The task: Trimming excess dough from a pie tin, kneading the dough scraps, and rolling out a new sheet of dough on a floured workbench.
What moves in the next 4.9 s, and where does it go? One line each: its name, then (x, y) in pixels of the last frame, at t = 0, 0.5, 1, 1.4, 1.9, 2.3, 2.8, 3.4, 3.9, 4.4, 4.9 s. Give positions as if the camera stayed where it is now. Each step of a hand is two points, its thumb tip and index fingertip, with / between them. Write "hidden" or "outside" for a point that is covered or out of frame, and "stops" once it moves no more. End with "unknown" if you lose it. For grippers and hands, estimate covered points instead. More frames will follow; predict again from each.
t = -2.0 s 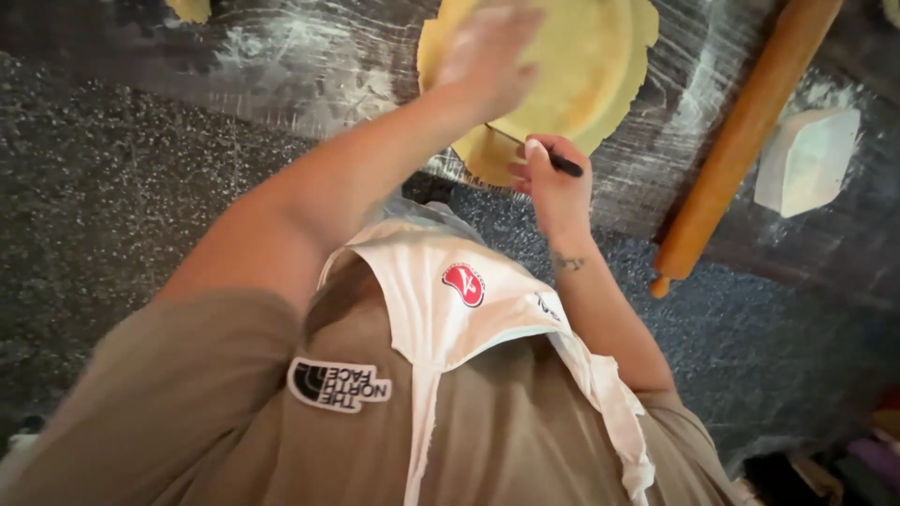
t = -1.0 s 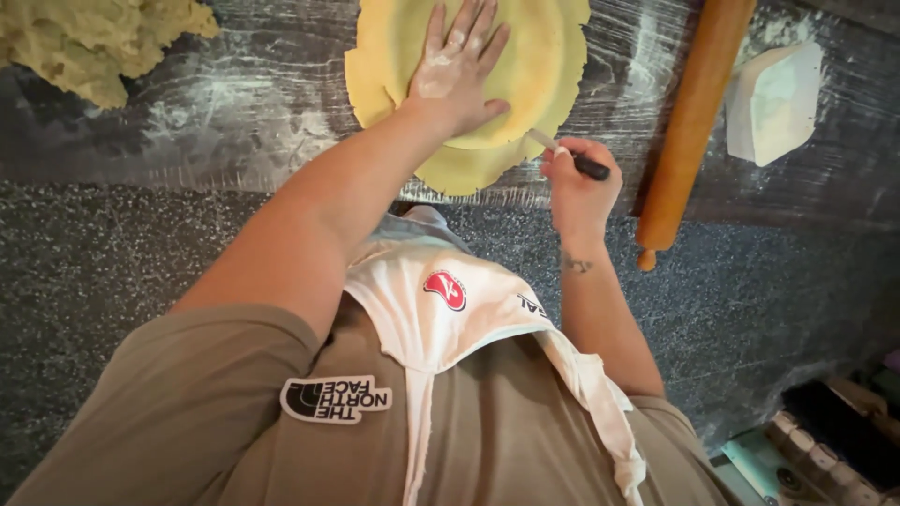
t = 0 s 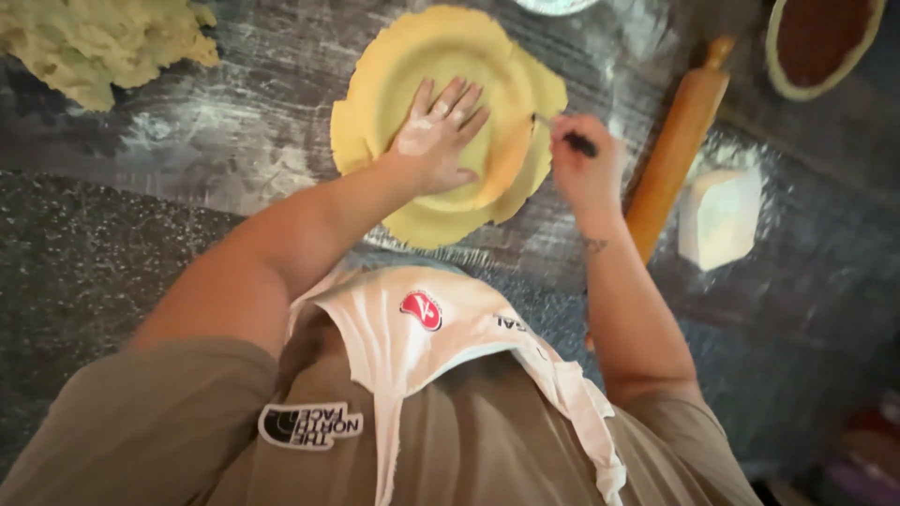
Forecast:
black-handled knife: (565, 135) (572, 132) (570, 110) (552, 91) (521, 69) (499, 48) (416, 54) (346, 6) stops
dough-lined pie tin: (447, 124) (447, 124) (447, 124) (447, 124) (426, 131) (413, 131) (405, 140) (403, 133) (402, 127) (399, 133) (407, 122)
left hand: (483, 168)/(487, 102) (530, 148)/(512, 85) (523, 160)/(512, 95) (513, 164)/(508, 102) (479, 188)/(494, 133) (449, 146)/(425, 75) (430, 175)/(451, 110) (379, 146)/(338, 96) (362, 156)/(322, 109) (355, 149)/(325, 101) (348, 137)/(315, 92)
right hand: (568, 140)/(554, 139) (582, 139)/(562, 132) (574, 115)/(557, 112) (554, 93)/(535, 96) (500, 68)/(492, 81) (471, 53)/(467, 65) (409, 65)/(398, 82) (429, 103)/(440, 40) (466, 51)/(478, 14) (434, 109)/(458, 52) (444, 52)/(423, 13)

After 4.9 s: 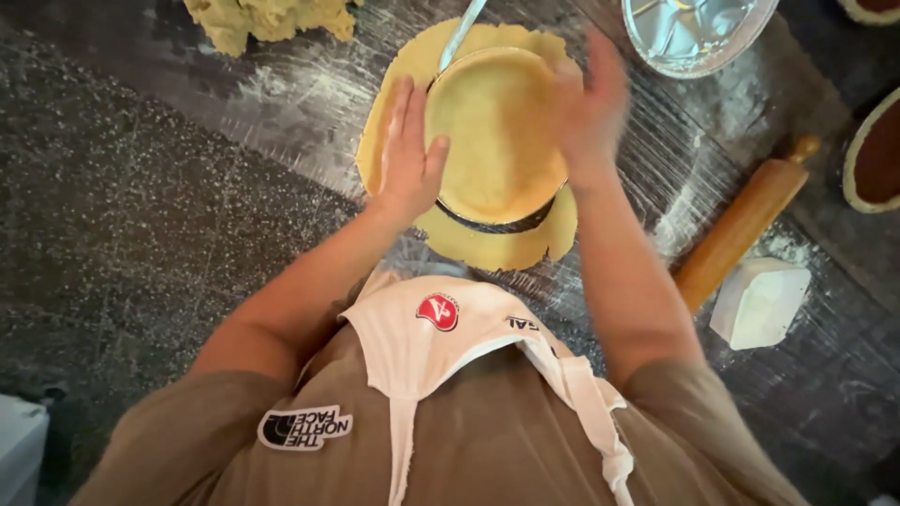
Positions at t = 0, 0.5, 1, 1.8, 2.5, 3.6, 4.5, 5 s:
black-handled knife: (467, 21) (467, 21) (467, 21) (467, 21) (467, 21) (635, 134) (659, 170) (659, 170)
dough-lined pie tin: (496, 135) (489, 141) (545, 193) (797, 356) (880, 261) stops
ring of dough trimmings: (485, 252) (485, 252) (485, 252) (485, 252) (462, 256) (444, 182) (437, 199) (433, 193)
short strip of dough: hidden hidden hidden hidden hidden (542, 51) (452, 32) outside
left hand: (444, 136)/(421, 86) (447, 97)/(448, 80) (559, 170)/(578, 121) (515, 297)/(516, 293) (385, 152)/(359, 126) (419, 138)/(419, 128) (380, 123)/(375, 107) (391, 132)/(391, 116)
right hand: (563, 80)/(553, 39) (587, 130)/(535, 127) (683, 261)/(649, 206) (810, 425)/(829, 384) (543, 218)/(555, 212) (636, 166)/(651, 151) (468, 71)/(468, 23) unknown

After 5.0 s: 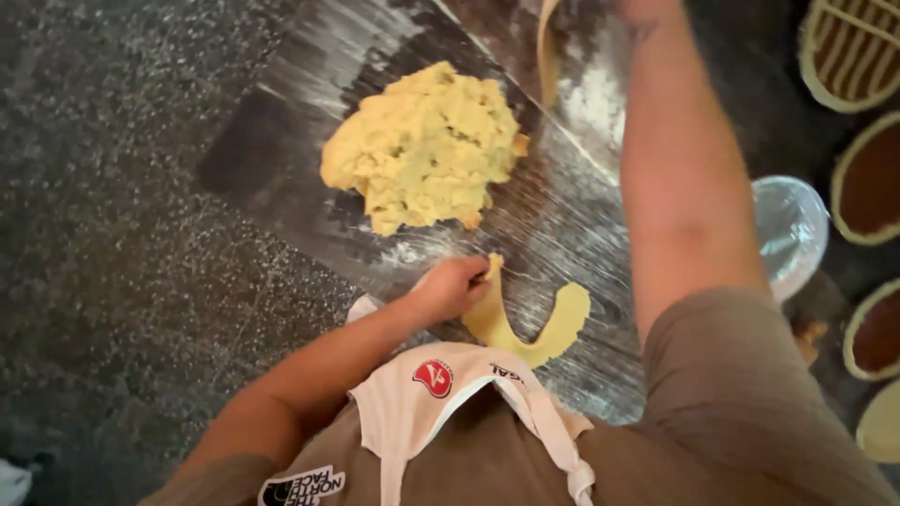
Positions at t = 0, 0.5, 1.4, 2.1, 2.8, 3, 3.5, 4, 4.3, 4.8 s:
ring of dough trimmings: (520, 344) (520, 346) (542, 338) (542, 338) (542, 338) (524, 351) hidden hidden hidden hidden
short strip of dough: (548, 139) (542, 45) hidden hidden hidden hidden hidden hidden hidden hidden
hand-sized lump of dough: hidden hidden hidden (464, 129) (578, 271) (552, 321) (550, 332) (578, 328) (570, 327) (581, 327)
left hand: (487, 288)/(487, 273) (486, 288)/(486, 273) (483, 284)/(509, 243) (431, 134)/(446, 92) (439, 129)/(414, 114) (504, 254)/(517, 203) (579, 314)/(590, 291) (588, 356)/(596, 305) (592, 337)/(590, 297) (595, 346)/(594, 310)

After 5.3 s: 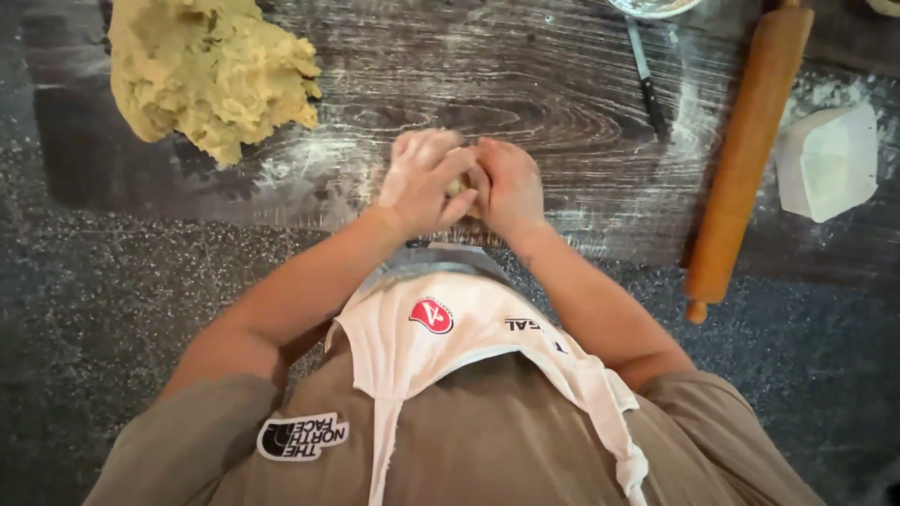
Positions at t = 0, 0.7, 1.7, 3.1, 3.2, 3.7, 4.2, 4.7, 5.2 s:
hand-sized lump of dough: (458, 184) (486, 156) (473, 132) (463, 151) (473, 127) (483, 96) (485, 116) (513, 106) (526, 134)
left hand: (475, 199)/(476, 162) (508, 124)/(503, 98) (514, 117)/(521, 57) (512, 154)/(508, 115) (519, 160)/(519, 104) (525, 134)/(534, 70) (500, 187)/(522, 118) (481, 123)/(470, 65) (494, 123)/(474, 80)
right hand: (466, 164)/(467, 147) (505, 108)/(500, 110) (497, 96)/(512, 58) (488, 138)/(504, 139) (497, 131)/(508, 131) (519, 130)/(543, 87) (510, 180)/(528, 127) (543, 133)/(532, 117) (538, 151)/(585, 111)

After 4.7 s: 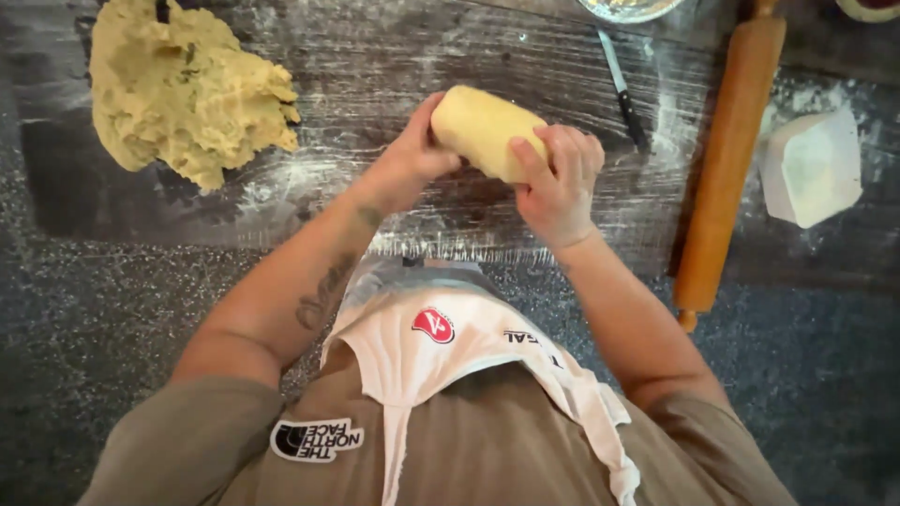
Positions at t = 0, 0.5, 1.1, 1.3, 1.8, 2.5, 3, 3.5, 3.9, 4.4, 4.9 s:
hand-sized lump of dough: (491, 134) (505, 160) (498, 178) (495, 156) (501, 151) (507, 136) (499, 136) (500, 132) (500, 139) (519, 184) (406, 187)
left hand: (460, 150)/(449, 94) (472, 151)/(454, 109) (514, 125)/(487, 122) (495, 137)/(479, 113) (500, 130)/(498, 116) (510, 163)/(503, 105) (496, 214)/(504, 137) (470, 254)/(483, 181) (488, 160)/(485, 113) (503, 213)/(513, 176) (407, 191)/(384, 172)
right hand: (521, 159)/(509, 145) (517, 177)/(562, 137) (536, 144)/(539, 133) (515, 148)/(522, 124) (503, 147)/(503, 115) (501, 173)/(515, 118) (485, 215)/(507, 145) (483, 242)/(495, 161) (709, 161)/(717, 147) (773, 155)/(778, 145) (567, 173)/(558, 150)

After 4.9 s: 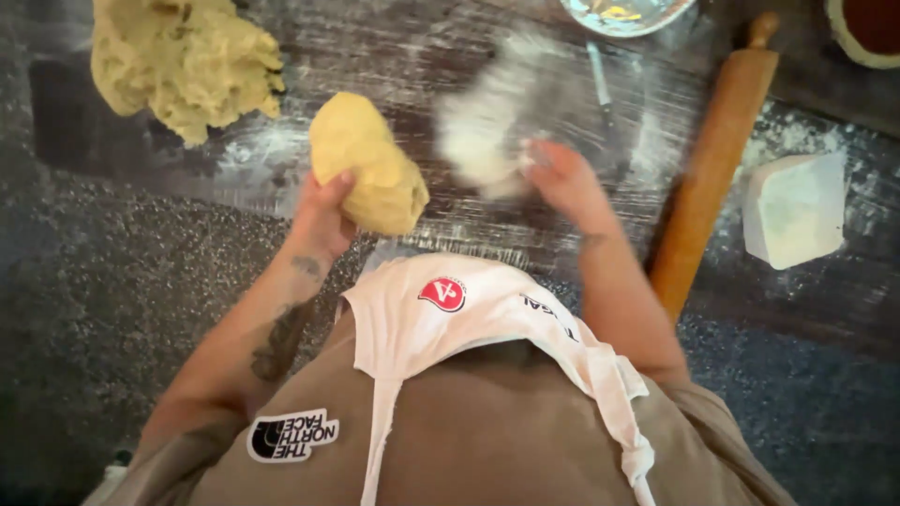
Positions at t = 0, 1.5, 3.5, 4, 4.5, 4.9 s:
hand-sized lump of dough: (366, 164) (476, 146) (462, 143) (477, 143) (476, 155) (494, 174)
left hand: (362, 167)/(349, 148) (483, 208)/(494, 140) (521, 202)/(546, 177) (362, 123)/(366, 125) (459, 140)/(444, 131) (446, 192)/(459, 173)
right hand: (536, 177)/(530, 153) (461, 208)/(478, 143) (817, 200)/(828, 196) (521, 169)/(510, 172) (648, 152)/(638, 164) (640, 101)/(633, 97)

